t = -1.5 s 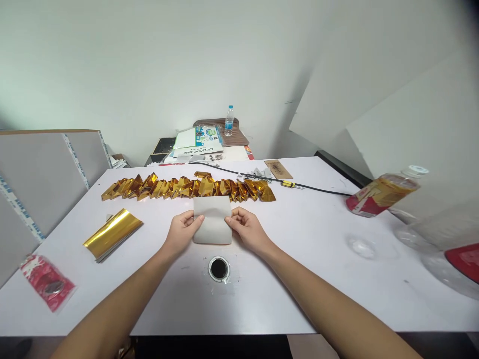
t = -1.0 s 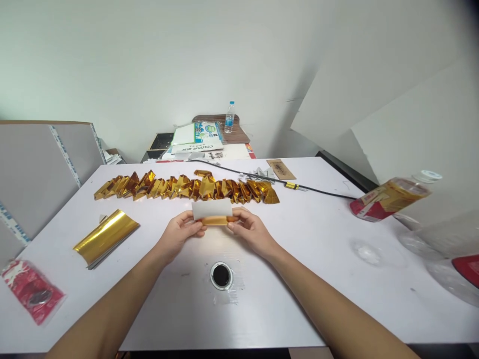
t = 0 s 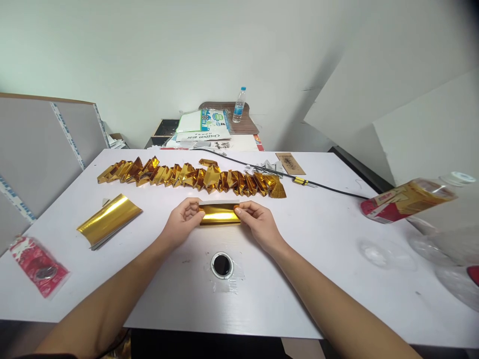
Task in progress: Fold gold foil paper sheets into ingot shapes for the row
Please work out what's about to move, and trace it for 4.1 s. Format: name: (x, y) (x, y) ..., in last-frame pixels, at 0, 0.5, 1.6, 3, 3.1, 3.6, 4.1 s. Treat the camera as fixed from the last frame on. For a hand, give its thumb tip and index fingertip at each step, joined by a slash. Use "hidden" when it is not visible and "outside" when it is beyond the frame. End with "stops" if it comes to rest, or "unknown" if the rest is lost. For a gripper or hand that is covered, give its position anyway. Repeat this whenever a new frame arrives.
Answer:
gold foil sheet with white backing: (219, 214) (218, 214) (218, 213) (218, 221) (221, 221) (217, 223) (214, 224)
left hand: (207, 214)/(202, 206) (203, 206)/(200, 207) (203, 206)/(200, 209) (204, 220)/(211, 226) (206, 223)/(211, 231) (203, 235)/(216, 240) (193, 241)/(203, 240)
right hand: (235, 208)/(235, 211) (235, 208)/(235, 213) (235, 207)/(234, 213) (230, 215)/(225, 208) (230, 215)/(222, 210) (223, 240)/(215, 240) (237, 239)/(227, 240)

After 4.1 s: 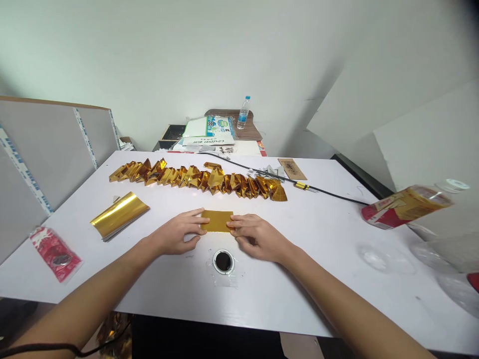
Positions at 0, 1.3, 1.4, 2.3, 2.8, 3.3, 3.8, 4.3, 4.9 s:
left hand: (197, 238)/(206, 237) (205, 216)/(210, 217) (207, 225)/(215, 223) (212, 234)/(218, 225) (214, 233)/(216, 227) (214, 233)/(218, 227) (210, 230)/(214, 229) (197, 220)/(187, 232) (207, 227)/(208, 230)
right hand: (239, 237)/(229, 238) (228, 224)/(217, 221) (227, 225)/(218, 221) (224, 229)/(215, 222) (222, 231)/(216, 226) (221, 231)/(215, 226) (222, 230)/(219, 229) (229, 229)/(230, 231) (228, 229)/(224, 229)

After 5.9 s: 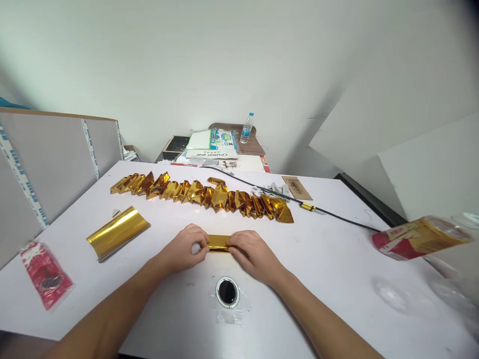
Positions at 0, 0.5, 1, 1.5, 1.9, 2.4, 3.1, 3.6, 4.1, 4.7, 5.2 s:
left hand: (206, 245)/(205, 251) (205, 245)/(202, 248) (213, 254)/(219, 253) (215, 256)/(221, 254) (216, 256)/(220, 257) (214, 258)/(219, 257) (211, 255)/(214, 255) (193, 261)/(210, 251) (208, 247)/(206, 249) (199, 250)/(215, 252) (214, 247)/(221, 245)
right hand: (233, 246)/(228, 244) (230, 252)/(224, 250) (231, 253)/(225, 251) (233, 253)/(225, 250) (234, 251)/(223, 249) (227, 262)/(217, 252) (231, 260)/(225, 251) (243, 271)/(233, 251) (230, 246)/(226, 223) (236, 252)/(231, 229) (234, 242)/(231, 239)

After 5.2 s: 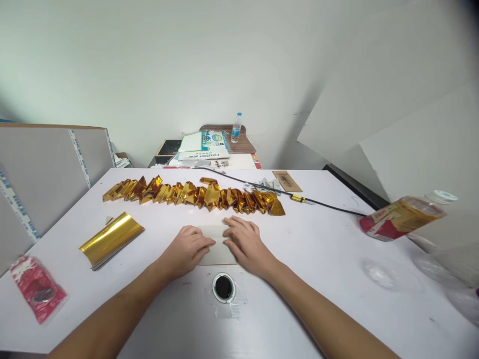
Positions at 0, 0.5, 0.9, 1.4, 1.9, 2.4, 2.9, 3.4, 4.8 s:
left hand: (207, 247)/(214, 245) (206, 248)/(214, 234) (206, 248)/(213, 242) (205, 245)/(212, 247) (203, 245)/(211, 244) (204, 246)/(209, 247) (205, 248)/(210, 250) (204, 246)/(211, 247) (206, 260)/(212, 257)
right hand: (227, 240)/(224, 238) (231, 237)/(219, 231) (223, 252)/(223, 249) (222, 253)/(218, 250) (223, 253)/(219, 249) (223, 249)/(218, 243) (225, 248)/(219, 243) (226, 242)/(222, 242) (228, 241)/(218, 238)

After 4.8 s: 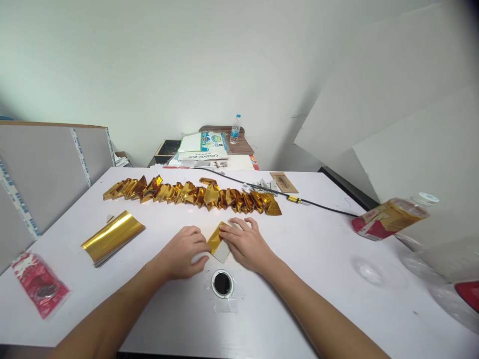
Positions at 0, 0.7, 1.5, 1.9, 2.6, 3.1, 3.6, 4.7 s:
gold foil sheet with white backing: (219, 244) (213, 239) (214, 238) (214, 236) stops
left hand: (206, 258)/(211, 255) (211, 253)/(215, 251) (211, 251)/(211, 256) (208, 247)/(207, 250) (207, 247)/(206, 252) (208, 246)/(204, 252) (207, 247)/(203, 251) (202, 248)/(219, 247)
right hand: (227, 240)/(217, 237) (215, 258)/(218, 250) (215, 256)/(218, 256) (217, 250)/(222, 253) (221, 249)/(215, 246) (222, 255)/(218, 258) (219, 265)/(215, 251) (230, 244)/(221, 248)

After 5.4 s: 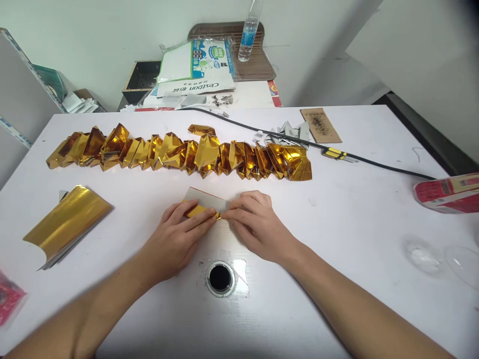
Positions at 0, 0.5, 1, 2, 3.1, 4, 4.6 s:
gold foil sheet with white backing: (210, 206) (209, 206) (208, 205) (202, 215) (200, 219) (206, 224) (205, 222)
left hand: (189, 233)/(219, 216) (188, 233)/(217, 217) (188, 236)/(217, 216) (200, 241)/(218, 215) (200, 241)/(204, 240) (198, 244)/(201, 246) (195, 234)/(190, 240)
right hand: (232, 217)/(217, 217) (232, 217)/(220, 217) (230, 227)/(211, 220) (226, 223)/(212, 211) (211, 235)/(209, 228) (212, 243)/(207, 229) (207, 243)/(213, 245)

